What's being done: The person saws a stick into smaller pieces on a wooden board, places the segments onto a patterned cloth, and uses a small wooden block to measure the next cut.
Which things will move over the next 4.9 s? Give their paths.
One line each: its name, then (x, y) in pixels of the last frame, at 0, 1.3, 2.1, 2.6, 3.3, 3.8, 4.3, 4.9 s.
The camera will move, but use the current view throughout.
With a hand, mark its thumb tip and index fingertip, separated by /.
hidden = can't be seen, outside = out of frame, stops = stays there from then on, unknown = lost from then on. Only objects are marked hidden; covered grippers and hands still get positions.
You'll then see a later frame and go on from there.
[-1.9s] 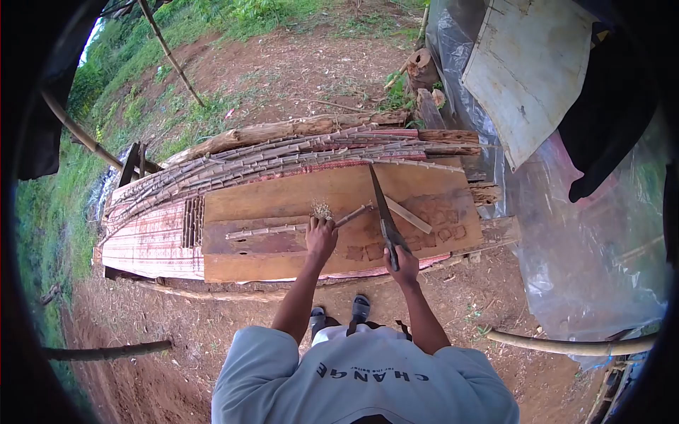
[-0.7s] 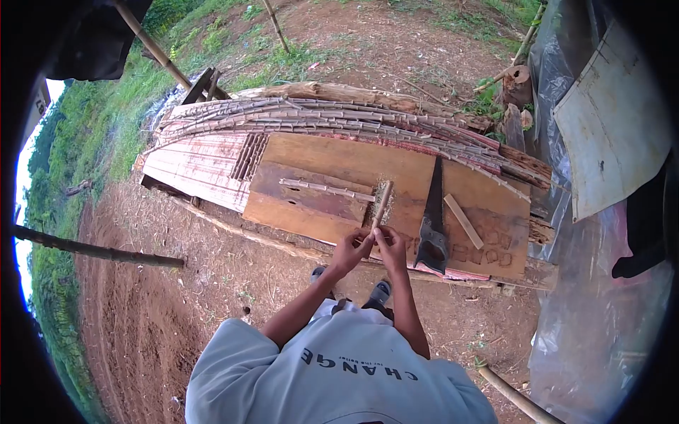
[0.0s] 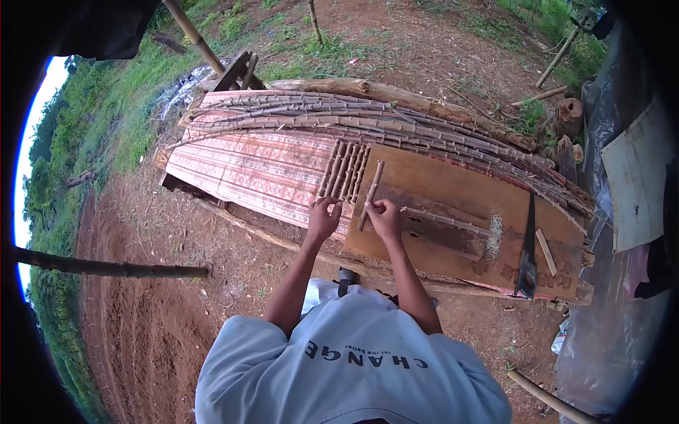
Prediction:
small flat wooden block: (546, 252) (546, 252) (546, 252) (546, 252) (544, 247) (533, 255) (498, 259) (492, 256)
knobbly stick: (448, 220) (445, 220) (488, 236) (493, 241) stops
short stick segment: (371, 194) (357, 171) stops
left hand: (340, 204)/(337, 201) (393, 213)/(395, 203) (459, 232)/(460, 220) (471, 242)/(475, 224) (528, 259)/(532, 252) (531, 255)/(528, 243) (483, 257)/(474, 249) (474, 250)/(467, 245)
right hand: (366, 203)/(372, 207) (437, 220)/(441, 214) (493, 241)/(497, 236) (494, 250)/(503, 242) (547, 264)/(555, 256) (543, 268)/(548, 259) (515, 268)/(524, 255) (510, 268)/(519, 258)

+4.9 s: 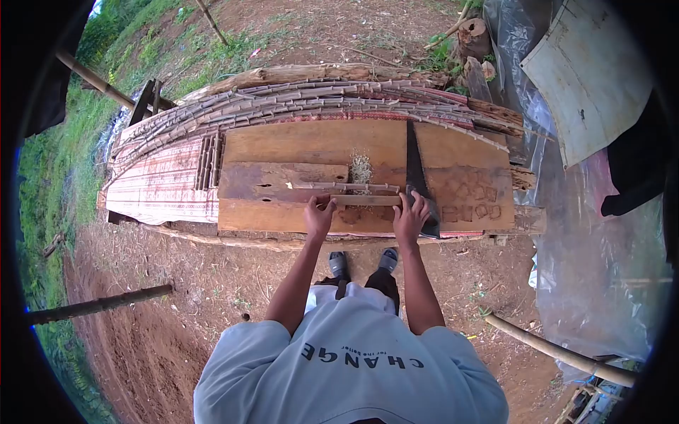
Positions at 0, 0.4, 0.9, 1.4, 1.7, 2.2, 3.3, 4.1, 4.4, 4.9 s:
left hand: (335, 200)/(328, 196) (334, 198)/(329, 193) (332, 199)/(327, 195) (330, 199)/(322, 191) (330, 199)/(322, 192) (322, 197)/(315, 186) (325, 196)/(321, 186) stops

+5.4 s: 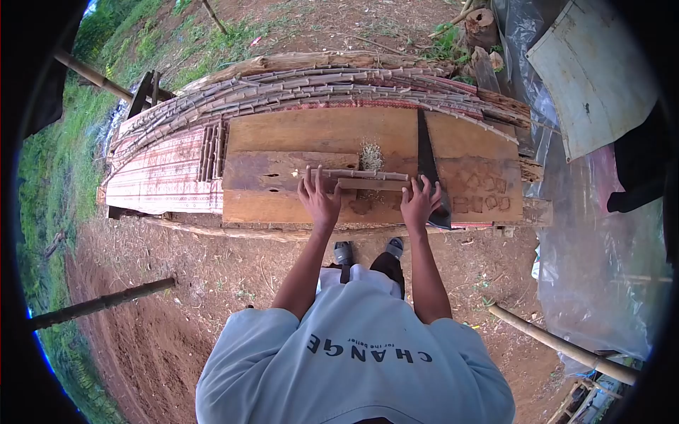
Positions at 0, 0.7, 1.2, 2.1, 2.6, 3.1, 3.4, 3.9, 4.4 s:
small flat wooden block: (373, 184) (372, 187) (371, 185) (369, 184) (369, 184) (371, 188) (396, 186) (453, 171) (449, 170)
left hand: (337, 183)/(324, 168) (323, 181)/(324, 171) (333, 190)/(326, 179) (334, 190)/(330, 183) (334, 190)/(331, 183) (336, 193)/(333, 187) (360, 189)/(356, 182) (417, 193)/(415, 176) (418, 206)/(413, 194)
right hand: (402, 190)/(412, 181) (402, 193)/(410, 182) (401, 193)/(408, 181) (399, 192)/(405, 179) (399, 191)/(406, 179) (404, 195)/(410, 181) (424, 198)/(428, 183) (466, 196)/(472, 188) (459, 195)/(466, 189)

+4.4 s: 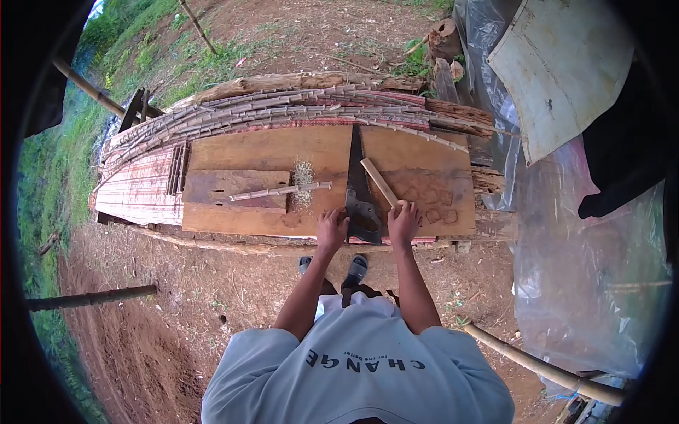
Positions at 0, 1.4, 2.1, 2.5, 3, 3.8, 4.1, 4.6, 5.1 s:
hand saw: (359, 191) (334, 196) (279, 184) (279, 187) (278, 193) (287, 191) (293, 191) stops
knobbly stick: (280, 191) (281, 190) (281, 189) (287, 190) (301, 192) (306, 191) (312, 192) stops
left hand: (347, 221)/(343, 208) (259, 208)/(255, 199) (253, 194)/(253, 187) (259, 194)/(260, 188) (265, 191)/(266, 188) (272, 192)/(274, 188) (278, 191)/(280, 188) stops
right hand: (393, 208)/(401, 202) (322, 224)/(325, 219) (278, 215)/(277, 213) (281, 218)/(279, 233) (279, 220)/(277, 233) (285, 220)/(284, 233) (291, 220)/(289, 232) stops

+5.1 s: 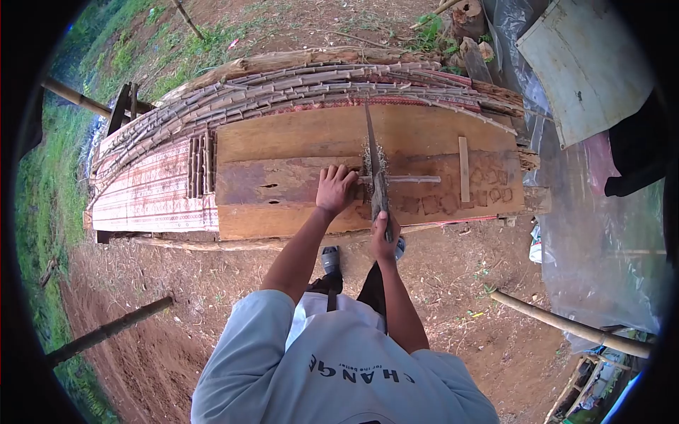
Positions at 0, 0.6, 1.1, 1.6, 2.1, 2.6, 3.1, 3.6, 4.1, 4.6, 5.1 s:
hand saw: (377, 176) (374, 175) (375, 181) (376, 191) (377, 197) (374, 181) (374, 174) (376, 192) (378, 211) (377, 209) (377, 192)
right hand: (382, 211)/(377, 223) (380, 209)/(373, 221) (382, 218)/(379, 233) (382, 230)/(376, 244) (381, 237)/(379, 249) (379, 217)/(375, 229) (385, 207)/(379, 223) (383, 230)/(378, 244) (382, 247)/(377, 260) (381, 249)/(376, 261) (384, 229)/(378, 245)

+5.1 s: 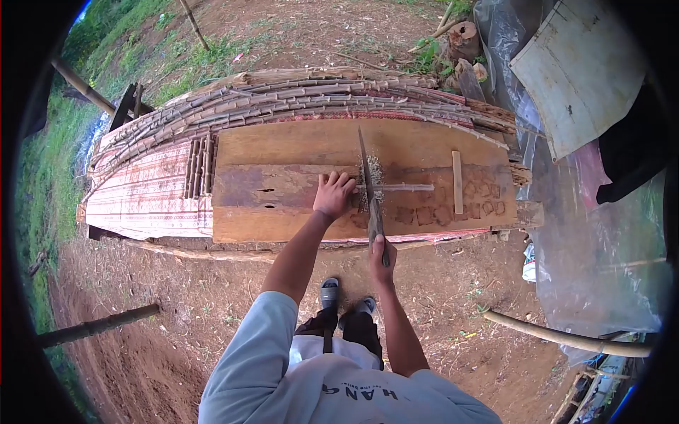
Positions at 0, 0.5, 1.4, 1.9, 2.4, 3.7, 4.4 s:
hand saw: (372, 199) (368, 186) (371, 191) (374, 209) (374, 203) (367, 187) (369, 182)
right hand: (378, 235)/(373, 252) (371, 221)/(367, 234) (374, 228)/(370, 245) (385, 245)/(376, 261) (385, 239)/(378, 256) (371, 217)/(367, 230) (371, 213)/(367, 227)

